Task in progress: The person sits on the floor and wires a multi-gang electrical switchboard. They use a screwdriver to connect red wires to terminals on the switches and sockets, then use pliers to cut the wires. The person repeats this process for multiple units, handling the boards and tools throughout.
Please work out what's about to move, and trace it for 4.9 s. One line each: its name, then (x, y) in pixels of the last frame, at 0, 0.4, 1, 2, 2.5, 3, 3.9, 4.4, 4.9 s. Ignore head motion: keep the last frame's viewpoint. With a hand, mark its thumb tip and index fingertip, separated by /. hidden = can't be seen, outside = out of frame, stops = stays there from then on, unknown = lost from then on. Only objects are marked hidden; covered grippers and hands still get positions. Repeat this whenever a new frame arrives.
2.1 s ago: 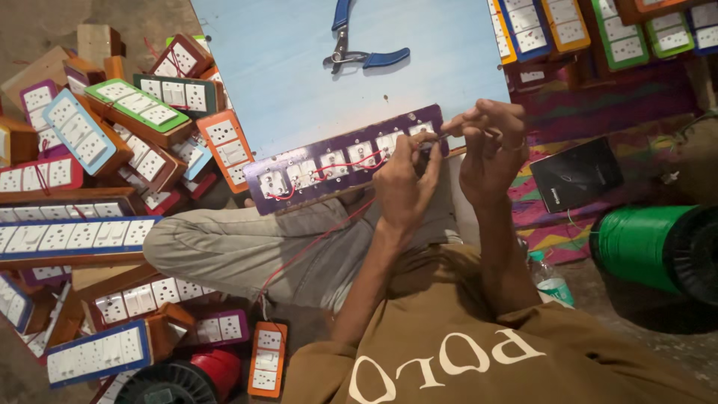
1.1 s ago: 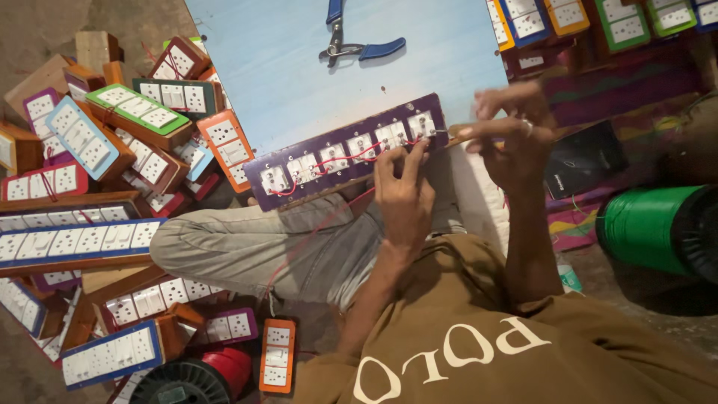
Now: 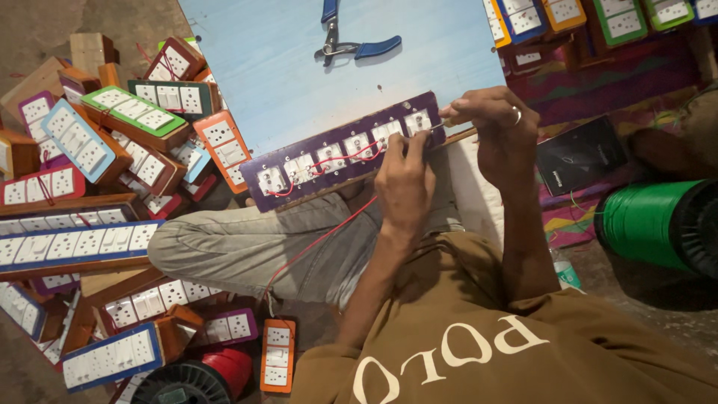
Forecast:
blue-handled pliers: (341, 44) (341, 44) (341, 44) (318, 46) (442, 118) (373, 190) (436, 171) (460, 162) (464, 141)
yellow-handled screwdriver: (451, 121) (456, 119) (453, 120) (354, 115) stops
purple six-gang switchboard panel: (343, 151) (343, 156) (342, 155) (325, 164) (330, 157) stops
long red wire: (325, 235) (310, 220) (317, 222) (307, 229) (289, 235) (284, 239) (291, 238) (320, 238) (323, 228)
left hand: (422, 164)/(425, 132) (422, 147)/(428, 127) (427, 165)/(431, 122) (418, 133)/(409, 126) (357, 166)/(349, 159) (355, 172)/(344, 167) (374, 181)/(356, 189) (419, 148)/(401, 141) (438, 155)/(399, 150)
right hand: (470, 106)/(458, 104) (455, 117)/(457, 108) (454, 131)/(448, 108) (326, 71)/(310, 28) (457, 124)/(436, 134) (378, 203)/(367, 191) (423, 183)/(427, 162) (450, 171)/(454, 125) (442, 152)/(447, 134)

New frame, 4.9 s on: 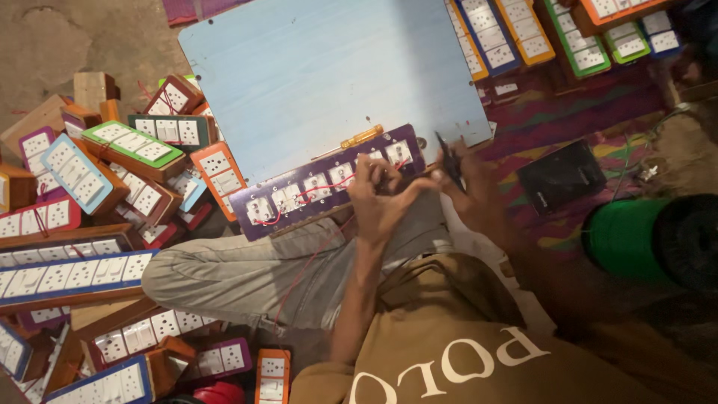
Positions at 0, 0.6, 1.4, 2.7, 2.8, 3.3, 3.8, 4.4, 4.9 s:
blue-handled pliers: (450, 164) (321, 83) stops
yellow-handled screwdriver: (356, 140) (352, 136) (343, 169) (381, 195) (387, 195) (383, 192) (377, 187) (375, 185) (368, 153)
purple six-gang switchboard panel: (328, 182) (316, 185) (316, 182) (311, 182) (310, 183) (312, 181) stops
long red wire: (317, 249) (278, 255) (280, 262) (272, 274) (274, 278) (276, 281) (277, 279) (283, 282) (281, 275)
left hand: (427, 177)/(389, 172) (350, 182)/(327, 178) (351, 180)/(338, 175) (320, 208)/(317, 200) (329, 204)/(318, 191) (334, 207)/(328, 190) (335, 209)/(331, 188) (338, 207)/(336, 177) (344, 191)/(337, 174)
right hand: (430, 174)/(434, 157) (350, 136)/(347, 131) (355, 175)/(355, 153) (360, 186)/(360, 176) (360, 186)/(360, 177) (357, 183)/(358, 176) (352, 179)/(353, 170) (354, 179)/(357, 169) (370, 146)/(358, 119)

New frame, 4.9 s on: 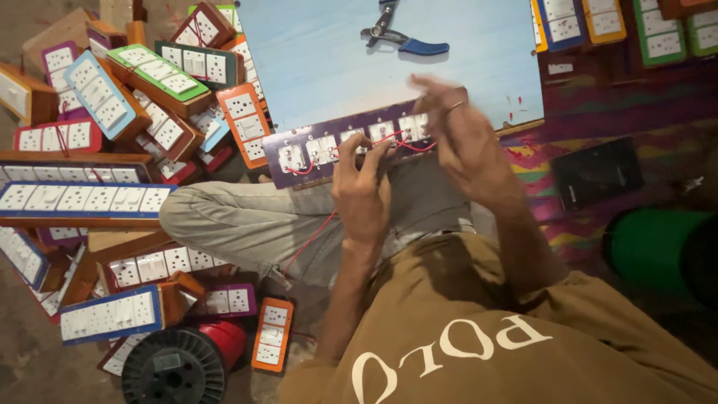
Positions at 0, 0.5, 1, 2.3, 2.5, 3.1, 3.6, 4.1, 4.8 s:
blue-handled pliers: (392, 33) (392, 33) (392, 33) (392, 33) (392, 33) (392, 33) outside (485, 121) (377, 197)
yellow-handled screwdriver: (432, 121) (415, 136) (419, 139) (416, 133) (407, 139) (424, 58) (384, 104) stops
purple six-gang switchboard panel: (367, 138) (369, 140) (370, 141) (370, 143) (369, 139) (369, 143) (372, 138) (372, 142) (358, 154)
long red wire: (314, 236) (314, 228) (314, 229) (315, 231) (315, 228) (314, 231) (315, 230) (318, 240) (280, 248)
left hand: (390, 159)/(386, 140) (400, 152)/(391, 138) (400, 153)/(393, 140) (398, 160)/(397, 136) (396, 161)/(396, 134) (400, 156)/(398, 136) (403, 153)/(401, 133) (400, 168)/(402, 142) (357, 172)/(341, 161)
right hand: (430, 114)/(424, 81) (429, 136)/(436, 125) (429, 139)/(439, 127) (420, 143)/(405, 131) (422, 145)/(395, 129) (433, 62)/(465, 42) (438, 45)/outside (497, 154)/(466, 153) (371, 207)/(361, 193)

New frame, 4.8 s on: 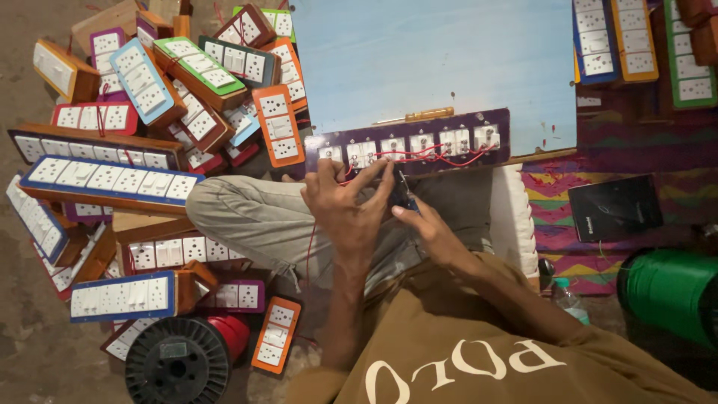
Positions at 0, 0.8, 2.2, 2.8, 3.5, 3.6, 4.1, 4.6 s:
blue-handled pliers: (406, 198) (434, 198) (478, 180) (423, 60) stops
yellow-handled screwdriver: (421, 116) (421, 116) (421, 116) (406, 122) (407, 151) (409, 152) (392, 157) (412, 158)
purple six-gang switchboard panel: (407, 145) (407, 145) (407, 145) (407, 145) (397, 159) (397, 157) stops
long red wire: (312, 236) (397, 184) (439, 164) (397, 163) (399, 164) (400, 162) (390, 164) (394, 155)
left hand: (392, 171)/(379, 159) (400, 188)/(398, 176) (458, 168)/(428, 158) (393, 170)/(374, 177) (394, 170)/(381, 161) (395, 170)/(382, 161) (393, 168)/(377, 159) (396, 165)/(383, 160)
right hand: (398, 207)/(387, 195) (423, 213)/(429, 186) (473, 199)/(478, 174) (415, 117)/(410, 99) (412, 144)/(411, 126) (413, 152)/(416, 131) (406, 160)/(397, 153) (405, 192)/(404, 166)

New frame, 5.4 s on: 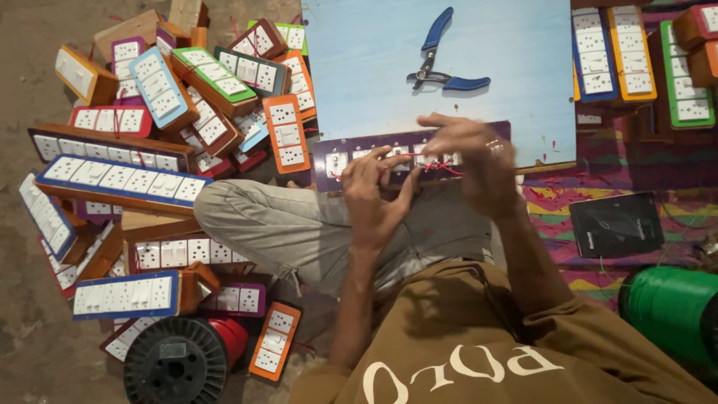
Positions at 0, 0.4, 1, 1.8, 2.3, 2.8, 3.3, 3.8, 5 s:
yellow-handled screwdriver: (426, 157) (465, 180) (438, 185) (435, 182) (436, 180) (436, 176) (427, 155) (421, 155) (420, 160)
long red wire: (413, 164) (417, 158) (397, 163) (399, 163) (402, 160) (406, 156) (415, 162) (408, 162) (404, 163)
left hand: (410, 175)/(397, 165) (413, 167)/(396, 160) (370, 184)/(375, 172) (382, 187)/(385, 168) (384, 190)/(389, 166) (392, 182)/(396, 156) (412, 167)/(392, 145) (410, 168)/(389, 154) (393, 179)/(397, 145)
right hand: (453, 146)/(439, 150) (433, 171)/(439, 164) (417, 169)/(419, 160) (415, 167)/(419, 159) (416, 165)/(419, 155) (412, 164)/(417, 155) (444, 151)/(453, 129) (431, 155)/(421, 144) (411, 166)/(415, 140)

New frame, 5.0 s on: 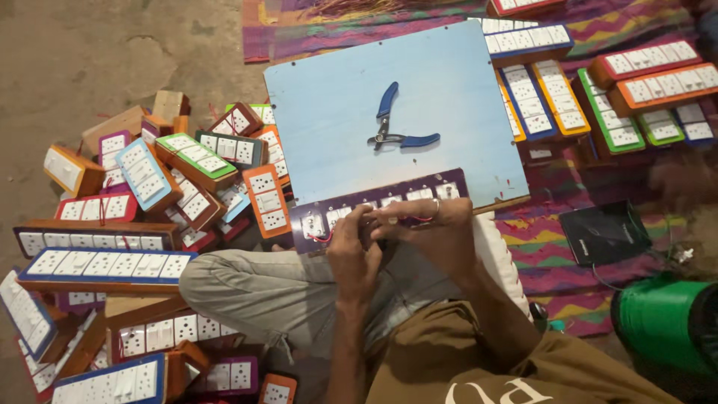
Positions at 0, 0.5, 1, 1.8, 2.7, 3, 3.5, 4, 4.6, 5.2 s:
blue-handled pliers: (392, 131) (392, 131) (410, 107) (357, 258) (383, 266) (358, 303) hidden hidden (392, 262) (403, 256)
yellow-handled screwdriver: (387, 219) (417, 173) (365, 194) stops
long red wire: (376, 221) (390, 212) (365, 230) (336, 239) (250, 359) (243, 391) (366, 377) (308, 326) (358, 256) (355, 293)
left hand: (368, 236)/(367, 206) (374, 228)/(373, 212) (358, 241)/(348, 239) (330, 246)/(322, 241) outside outside outside outside (378, 270)/(361, 260) (336, 260)/(315, 265)
right hand: (380, 225)/(379, 203) (411, 179)/(419, 164) (402, 138)/(397, 90) (346, 268)/(343, 259) (358, 281)/(365, 260) (341, 320)/(342, 299) (482, 216)/(486, 206) (463, 239)/(469, 228) (377, 268)/(393, 248) (389, 270)/(391, 238)

